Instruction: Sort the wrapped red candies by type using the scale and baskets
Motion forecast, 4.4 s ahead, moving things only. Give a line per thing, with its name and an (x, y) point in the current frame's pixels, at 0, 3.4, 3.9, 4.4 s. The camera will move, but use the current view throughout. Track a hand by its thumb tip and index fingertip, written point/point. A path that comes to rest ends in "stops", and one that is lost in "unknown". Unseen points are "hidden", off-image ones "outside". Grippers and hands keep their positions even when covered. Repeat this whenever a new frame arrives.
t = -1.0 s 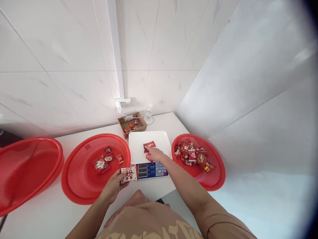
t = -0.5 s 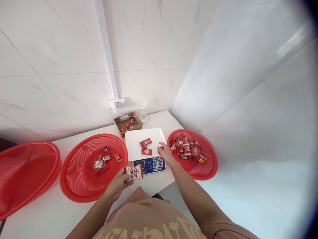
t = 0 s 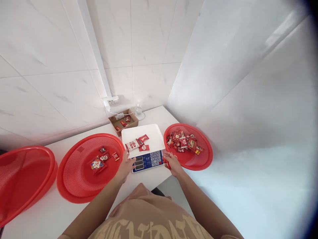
small orange-red candy: hidden (133, 173) (135, 167) (140, 160)
left hand: (137, 156)/(130, 150) (133, 173)/(132, 167) (135, 168)/(134, 163) (143, 159)/(140, 156)

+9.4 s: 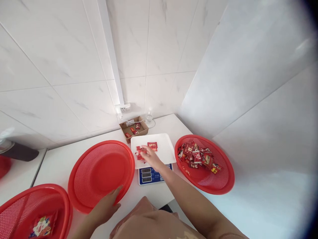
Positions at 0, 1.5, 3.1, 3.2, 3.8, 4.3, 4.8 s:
red candy packet with white lettering: (153, 145) (151, 145) (102, 178) stops
red candy with white circle: (141, 155) (97, 173) stops
right hand: (143, 152)/(142, 145) (152, 152)/(149, 145) (187, 153)/(188, 148) (186, 157)/(186, 152) (196, 157)/(195, 153) (191, 159)/(191, 155) (197, 151)/(195, 149)

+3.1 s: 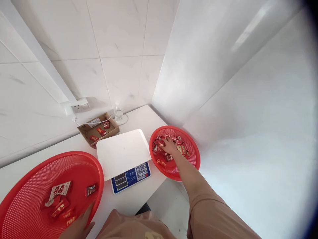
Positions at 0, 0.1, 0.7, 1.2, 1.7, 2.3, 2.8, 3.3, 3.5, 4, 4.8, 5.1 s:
red square candy packet: hidden hidden hidden hidden (167, 147) (120, 153) stops
red and yellow snack packet: hidden hidden hidden hidden hidden hidden hidden hidden hidden (164, 151) (125, 162) (125, 162)
right hand: (161, 146)/(162, 141) (161, 151)/(160, 146) (169, 149)/(169, 144) (165, 151)/(166, 147) (169, 144)/(167, 143) (132, 157)/(133, 154) (164, 154)/(165, 147) (171, 162)/(171, 157) (171, 160)/(171, 159) (168, 155)/(167, 155) (169, 161)/(172, 154) (174, 163)/(176, 156)

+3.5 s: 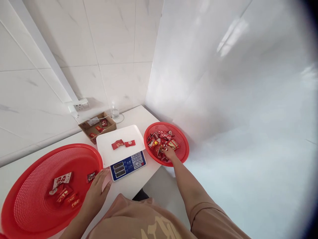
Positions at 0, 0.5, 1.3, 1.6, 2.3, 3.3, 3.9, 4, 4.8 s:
red and yellow snack packet: hidden (156, 140) (122, 152) stops
small red and white candy: hidden hidden hidden (167, 149) (176, 151) hidden hidden hidden hidden
left hand: (108, 180)/(109, 170) (109, 185)/(112, 177) (99, 192)/(102, 183) (100, 191)/(104, 183) (101, 191)/(105, 183) (100, 180)/(103, 176) stops
right hand: (164, 150)/(164, 149) (159, 142)/(159, 143) (160, 147)/(163, 142) (165, 150)/(167, 145) (176, 146)/(175, 145) (157, 142)/(159, 138) (160, 137)/(163, 131) (159, 138)/(161, 133) (161, 137)/(162, 135)

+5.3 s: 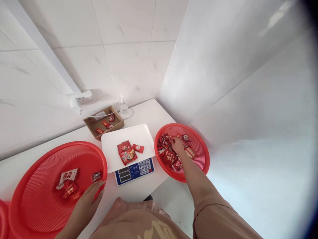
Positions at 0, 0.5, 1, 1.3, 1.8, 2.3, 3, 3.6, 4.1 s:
red candy with white dots: (171, 141) (122, 189) (124, 205) (125, 207) (140, 155) (139, 151) (141, 148) stops
left hand: (102, 189)/(105, 183) (126, 196)/(126, 185) (127, 213)/(123, 207) (128, 216)/(122, 211) (114, 208)/(117, 198) (111, 210)/(114, 201) (110, 212)/(112, 202) (115, 204)/(117, 195) (121, 151)/(124, 146)
right hand: (172, 140)/(172, 139) (127, 197)/(124, 193) (123, 209)/(130, 209) (123, 213)/(130, 213) (143, 159)/(142, 158) (140, 162)/(138, 154) (163, 170)/(166, 161) (164, 169)/(165, 161) (163, 165)/(164, 158)

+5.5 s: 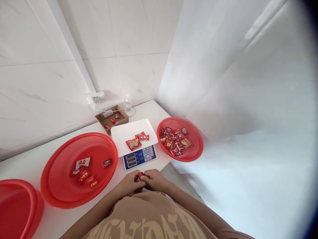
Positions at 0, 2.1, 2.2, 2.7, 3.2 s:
red square candy packet: (140, 177) (129, 168) (128, 169) (129, 168) (124, 175)
small red candy packet: hidden (168, 135) (168, 134) (152, 128) (141, 136)
left hand: (145, 182)/(141, 181) (132, 164)/(131, 167) (131, 165)/(130, 168) (133, 165)/(132, 167) (129, 172)/(127, 174)
right hand: (140, 178)/(145, 184) (172, 140)/(170, 133) (171, 139)/(170, 133) (154, 128)/(152, 127) (141, 138)/(138, 136)

